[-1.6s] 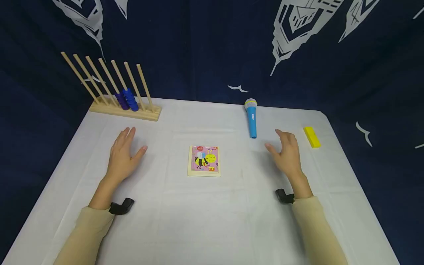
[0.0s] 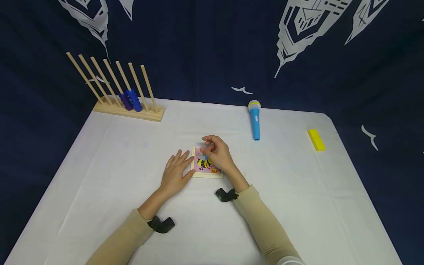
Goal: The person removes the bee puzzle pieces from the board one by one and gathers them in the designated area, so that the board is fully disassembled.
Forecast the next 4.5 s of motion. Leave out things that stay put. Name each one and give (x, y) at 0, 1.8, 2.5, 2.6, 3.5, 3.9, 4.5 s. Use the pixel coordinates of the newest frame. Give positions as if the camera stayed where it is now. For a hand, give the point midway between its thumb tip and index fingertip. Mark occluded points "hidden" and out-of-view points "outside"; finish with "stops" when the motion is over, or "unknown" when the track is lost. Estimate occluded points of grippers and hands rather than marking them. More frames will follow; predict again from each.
pink corner puzzle piece with red patch: (199, 152) (199, 152) (200, 150) (202, 147) (234, 149) stops
right hand: (207, 144) (204, 151) (205, 148) (207, 145) (240, 147) stops

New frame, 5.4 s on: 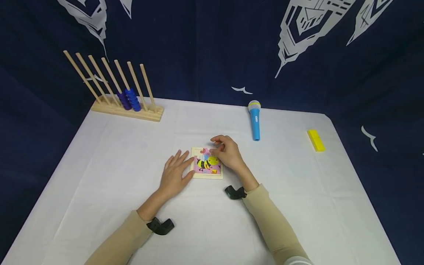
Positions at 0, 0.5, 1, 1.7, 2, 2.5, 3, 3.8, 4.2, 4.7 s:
pink edge puzzle piece with red tab: (207, 152) (208, 151) (207, 152) (207, 152) (207, 152) (207, 151) (214, 147) (249, 150) stops
right hand: (216, 146) (212, 150) (213, 152) (212, 153) (213, 153) (213, 150) (222, 144) (256, 147) stops

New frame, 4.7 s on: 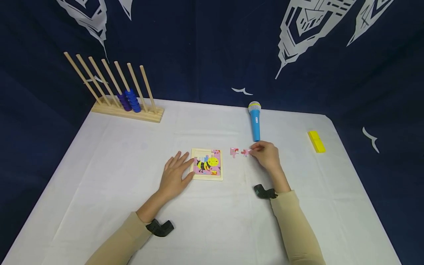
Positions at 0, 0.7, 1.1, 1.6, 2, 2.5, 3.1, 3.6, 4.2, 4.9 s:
pink corner puzzle piece with yellow tab: (216, 153) (216, 153) (216, 153) (216, 153) (216, 153) (216, 154) (216, 153) (216, 152) (236, 149) (263, 152)
right hand: (256, 150) (248, 147) (228, 148) (222, 150) (221, 151) (220, 153) (220, 154) (220, 152) (242, 146) (268, 151)

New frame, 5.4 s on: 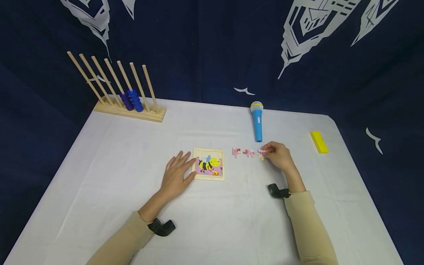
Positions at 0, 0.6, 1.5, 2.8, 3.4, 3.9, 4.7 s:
right hand: (268, 152) (270, 151) (228, 149) (206, 159) stops

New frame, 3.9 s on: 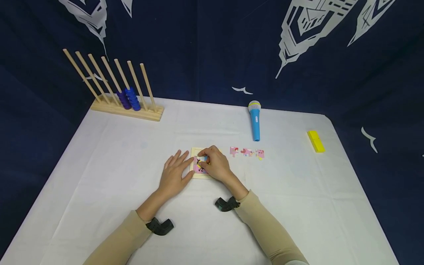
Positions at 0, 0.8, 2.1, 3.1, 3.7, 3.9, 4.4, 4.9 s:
bee tail puzzle piece: (199, 160) (201, 158) (237, 161) stops
right hand: (203, 160) (204, 160) (243, 158) (242, 161) (244, 156) (237, 154) (217, 153) (211, 157)

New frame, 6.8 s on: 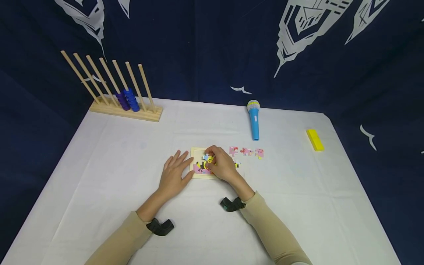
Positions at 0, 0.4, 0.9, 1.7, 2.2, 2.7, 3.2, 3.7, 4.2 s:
puzzle piece with blue wing and stripes: (207, 159) (207, 157) (224, 158) (248, 161) stops
right hand: (210, 158) (211, 155) (229, 154) (254, 159) (254, 161) (255, 162) (256, 160) (233, 157) (219, 158)

